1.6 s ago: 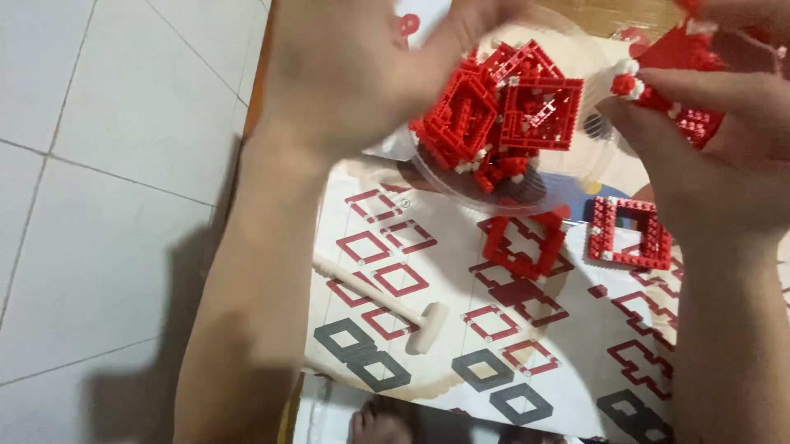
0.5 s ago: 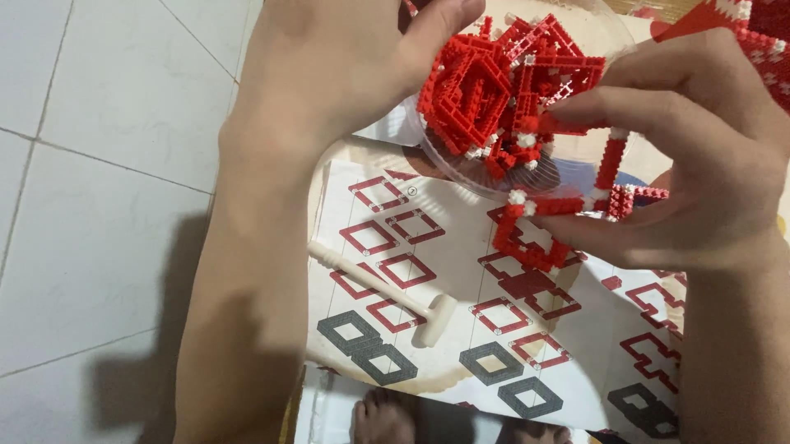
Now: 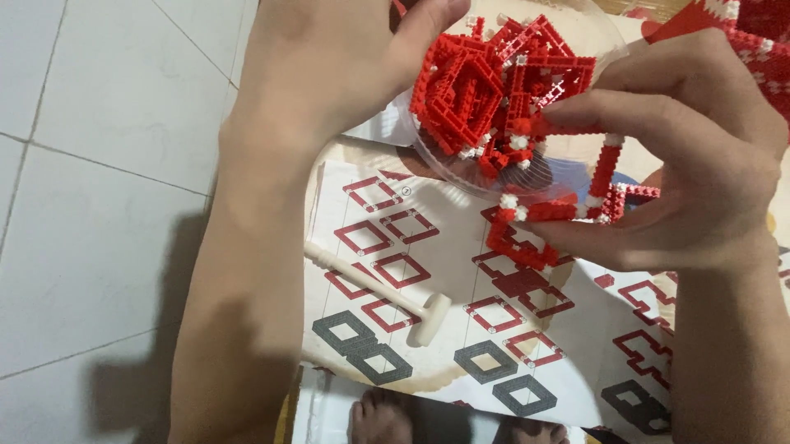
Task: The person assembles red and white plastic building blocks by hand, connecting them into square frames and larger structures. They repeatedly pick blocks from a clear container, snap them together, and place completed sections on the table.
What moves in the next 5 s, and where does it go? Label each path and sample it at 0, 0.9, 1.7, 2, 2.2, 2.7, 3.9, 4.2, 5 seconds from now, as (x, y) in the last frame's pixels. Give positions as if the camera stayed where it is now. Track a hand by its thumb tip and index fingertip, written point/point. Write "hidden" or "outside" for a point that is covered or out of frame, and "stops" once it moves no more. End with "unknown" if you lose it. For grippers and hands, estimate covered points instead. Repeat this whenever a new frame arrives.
red and white open block frame: (562, 169) (579, 152) (566, 105) (567, 106) (569, 112) outside (747, 15) (741, 14) (697, 102)
right hand: (505, 194)/(556, 110) (527, 199)/(631, 73) (555, 174)/outside (535, 187)/outside (531, 180)/(767, 6) (748, 28)/outside outside outside (786, 51)/(693, 34)

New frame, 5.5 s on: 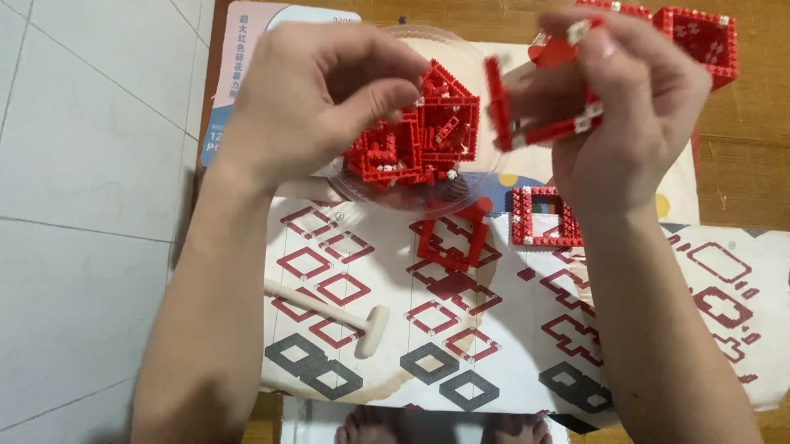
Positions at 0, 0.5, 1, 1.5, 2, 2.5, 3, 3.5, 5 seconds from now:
red and white open block frame: (546, 89) (586, 28) (540, 18) (510, 40) (518, 50) (548, 4) (566, 40) (579, 54) (632, 27)
thick red square block frame: (448, 130) (448, 130) (448, 130) (448, 130) (439, 140) (482, 137) (541, 155) (542, 163) (581, 180)
left hand: (417, 102)/(426, 81) (398, 120)/(390, 105) (433, 111)/(442, 90) (380, 41)/(394, 33) (403, 112)/(429, 96) (456, 87)/(469, 93) (469, 132)/(498, 145) (499, 117)/(522, 115) (522, 196)/(527, 182)
right hand: (584, 40)/(542, 31) (644, 2)/outside (538, 33)/(542, 6) (576, 24)/(545, 31) (594, 12)/(552, 44) (567, 68)/(506, 49) (588, 179)/(540, 117) (590, 215)/(569, 149) (668, 244)/(596, 140)

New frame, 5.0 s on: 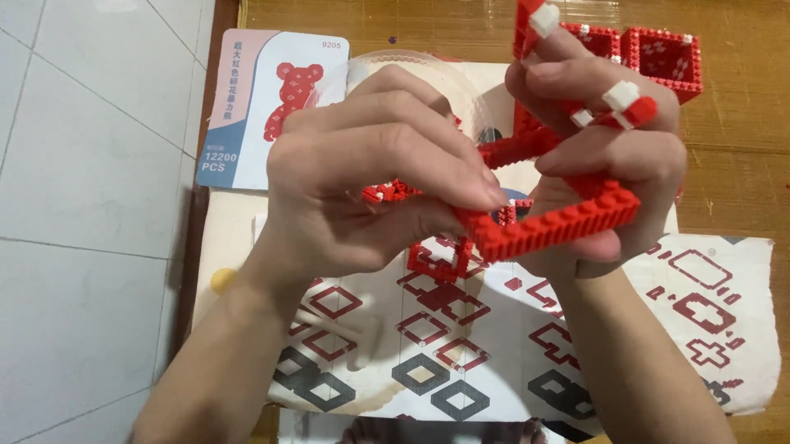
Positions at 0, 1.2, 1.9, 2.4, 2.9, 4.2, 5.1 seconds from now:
red and white open block frame: (578, 64) (500, 42) (569, 110) (555, 44) (517, 85) (463, 79) (501, 68)
thick red square block frame: (543, 197) (502, 160) (545, 201) (558, 140) (531, 183) hidden hidden
left hand: (489, 213)/(492, 201) (478, 168)/(459, 117) (481, 177)/(503, 173) (532, 201)/(523, 136) (514, 209)/(521, 184) (417, 96)/(411, 104) (445, 105)/(449, 92)
right hand: (614, 255)/(559, 160) (512, 252)/(498, 82) (611, 271)/(570, 186) (639, 139)/(575, 120) (559, 189)/(525, 163) (463, 95)/(471, 114) (511, 69)/(520, 89)

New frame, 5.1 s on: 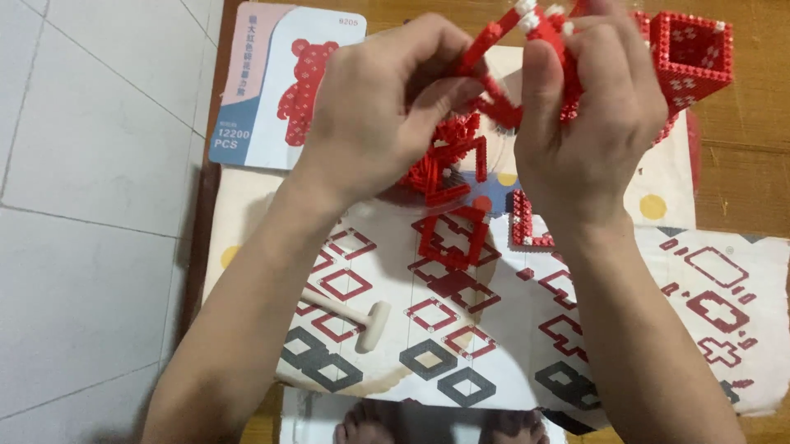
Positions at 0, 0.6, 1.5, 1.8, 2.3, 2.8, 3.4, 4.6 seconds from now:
red and white open block frame: (531, 49) (486, 43) (526, 21) (490, 57) (490, 48) (514, 25) (676, 41) (597, 8)
red L-shaped block strip: (488, 84) (457, 93) (457, 103) (457, 112) (469, 106) (464, 96) (544, 141) hidden
left hand: (469, 88)/(475, 73) (464, 100)/(468, 73) (478, 119)/(473, 121) (489, 147)/(460, 77) (465, 89)/(455, 82) (460, 99)/(453, 82) (478, 160)/(491, 172) (408, 135)/(410, 135)
right hand: (542, 49)/(548, 73) (494, 81)/(486, 88) (541, 69)/(516, 83) (491, 100)/(501, 122) (509, 115)/(484, 105) (506, 93)/(500, 91) (532, 176)/(608, 77) (601, 50)/outside

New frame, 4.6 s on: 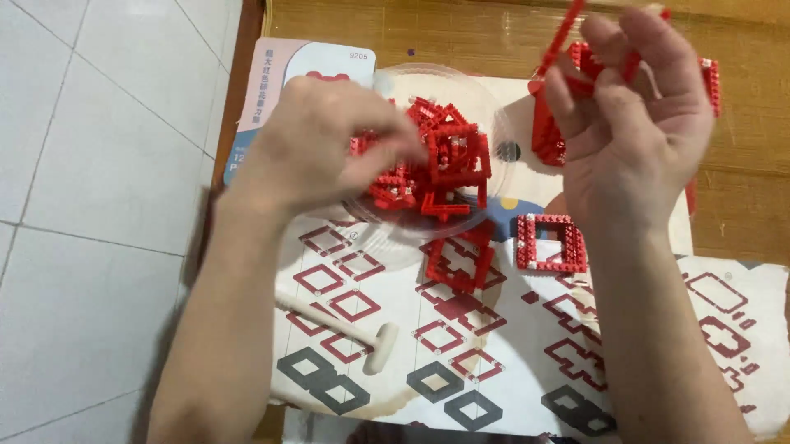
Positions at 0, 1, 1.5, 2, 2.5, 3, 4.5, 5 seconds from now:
red and white open block frame: (599, 43) (574, 51) (580, 46) (582, 46) (565, 45) (496, 115) (551, 80) (522, 108)
small red and white block piece: hidden hidden hidden hidden (461, 141) (437, 110) hidden hidden
left hand: (420, 156)/(422, 156) (379, 160)/(372, 181) (434, 113)/(441, 102) (446, 118)/(448, 115) (439, 145)/(469, 118) (425, 121)/(415, 90) (445, 159)/(457, 129) (426, 145)/(440, 117)
right hand: (603, 81)/(632, 18) (581, 74)/(654, 11) (588, 76)/(656, 15) (589, 75)/(653, 14) (574, 72)/(586, 30) (521, 117)/(516, 85) (582, 58)/(571, 67) (539, 83)/(544, 96)

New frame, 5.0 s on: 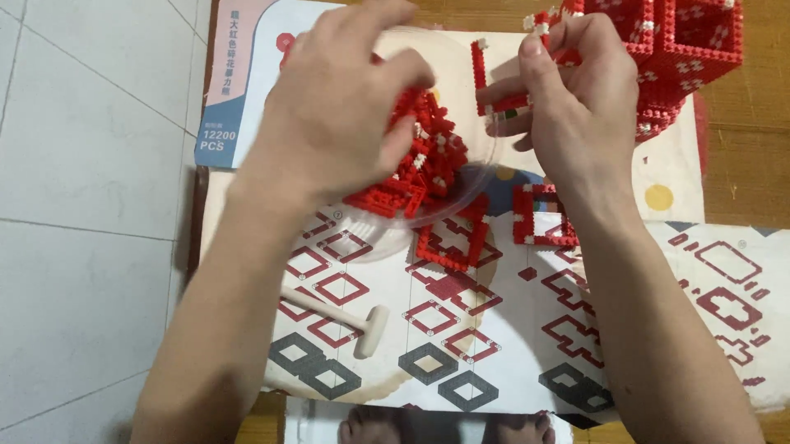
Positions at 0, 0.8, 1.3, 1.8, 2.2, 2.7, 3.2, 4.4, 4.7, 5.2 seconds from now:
red and white open block frame: (516, 68) (542, 49) (544, 68) (518, 73) (538, 65) (556, 59) (483, 93) (544, 83) (529, 127) (533, 116)
clear round plastic container: (397, 126) (400, 124) (398, 127) (398, 127) (398, 127) (398, 127) (397, 128) (424, 137) stops
left hand: (410, 116)/(423, 83) (438, 132)/(456, 126) (395, 92)/(421, 68) (415, 148)/(425, 155) (425, 153)/(431, 155) (435, 160)/(452, 143) (388, 153)/(399, 149) (423, 157)/(430, 129) (435, 145)/(446, 101) (394, 121)/(405, 101)
right hand: (534, 37)/(540, 52) (580, 14)/(578, 41) (573, 14)/(567, 30) (545, 33)/(533, 47) (567, 24)/(555, 39) (595, 4)/(576, 22) (497, 50)/(496, 58) (540, 28)/(538, 40) (508, 79)/(508, 81) (520, 65)/(519, 74)

